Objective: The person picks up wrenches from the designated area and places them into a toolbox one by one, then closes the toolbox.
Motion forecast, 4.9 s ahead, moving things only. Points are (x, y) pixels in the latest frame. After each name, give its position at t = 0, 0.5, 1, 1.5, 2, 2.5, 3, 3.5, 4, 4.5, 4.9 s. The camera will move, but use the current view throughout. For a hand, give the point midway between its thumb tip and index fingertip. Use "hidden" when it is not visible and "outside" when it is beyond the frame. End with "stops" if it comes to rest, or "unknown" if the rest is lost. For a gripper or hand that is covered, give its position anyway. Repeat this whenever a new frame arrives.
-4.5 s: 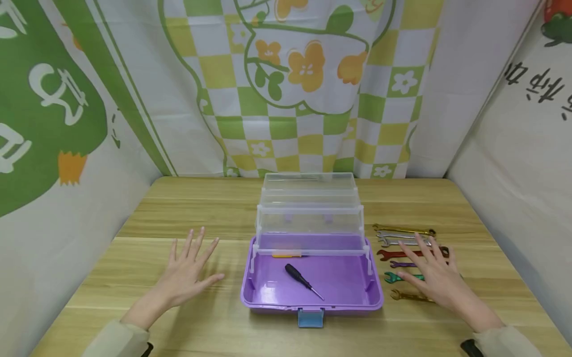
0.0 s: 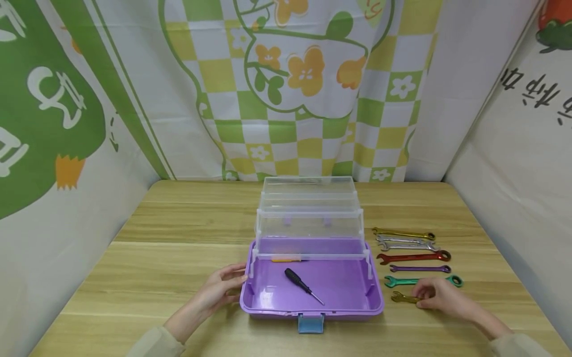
gold combination wrench: (415, 299) (414, 294) (413, 275) (406, 254) (388, 237) (363, 228) (337, 224) (317, 230) (306, 237) stops
right hand: (402, 298) (403, 293) (403, 274) (396, 254) (378, 238) (354, 228) (329, 224) (310, 230) (298, 237) (293, 237) (293, 237)

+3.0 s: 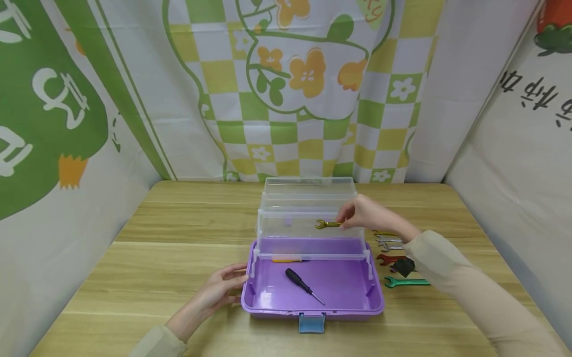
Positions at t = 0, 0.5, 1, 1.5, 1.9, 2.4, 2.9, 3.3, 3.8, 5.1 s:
gold combination wrench: (338, 224) (318, 230) (307, 237) (303, 237) (303, 237) (304, 236) (304, 236) (305, 237) (307, 237) (315, 236)
right hand: (330, 225) (311, 230) (299, 237) (294, 238) (294, 237) (296, 235) (297, 235) (297, 236) (298, 236) (333, 240)

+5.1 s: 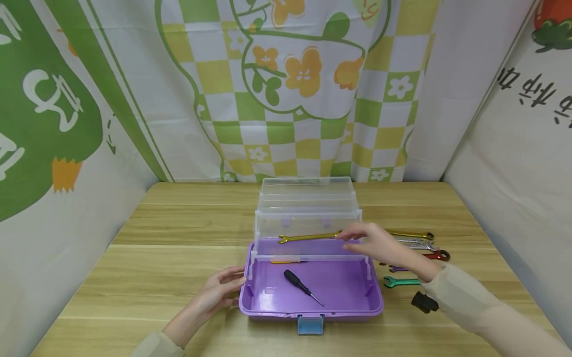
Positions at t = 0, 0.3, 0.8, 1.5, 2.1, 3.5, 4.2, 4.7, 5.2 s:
right hand: (330, 241) (344, 242) (369, 250) (388, 266) (393, 276) (395, 280) (397, 281) stops

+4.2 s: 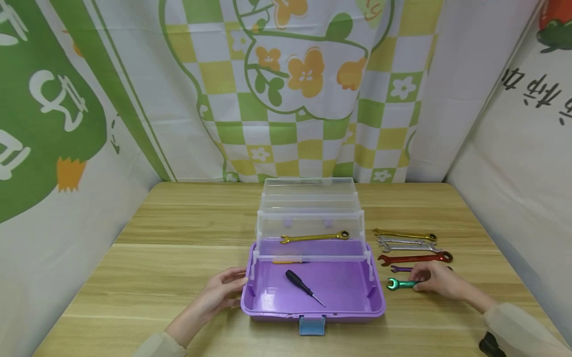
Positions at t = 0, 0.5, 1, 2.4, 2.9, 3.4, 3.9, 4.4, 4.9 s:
green combination wrench: (412, 285) (412, 286) (412, 282) (401, 256) (386, 246) (361, 240) (339, 234) (317, 233) (300, 239)
right hand: (399, 282) (402, 285) (403, 281) (392, 256) (375, 246) (354, 240) (332, 234) (310, 234) (295, 239)

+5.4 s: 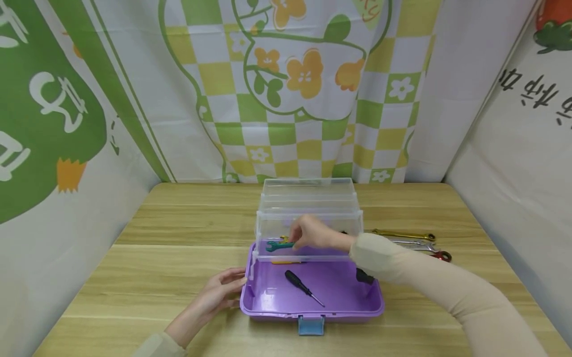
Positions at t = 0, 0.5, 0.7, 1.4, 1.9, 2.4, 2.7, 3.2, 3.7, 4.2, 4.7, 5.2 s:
right hand: (284, 245) (282, 246) (282, 246) (282, 244) (282, 242) (283, 241) (288, 240) (302, 235) (320, 231) (341, 231) (363, 237) (382, 250)

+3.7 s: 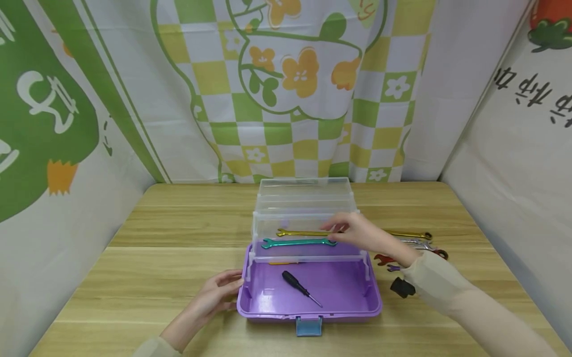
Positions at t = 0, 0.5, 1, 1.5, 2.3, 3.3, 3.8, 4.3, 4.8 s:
right hand: (317, 231) (338, 231) (360, 237) (379, 250) (389, 265) (390, 267) stops

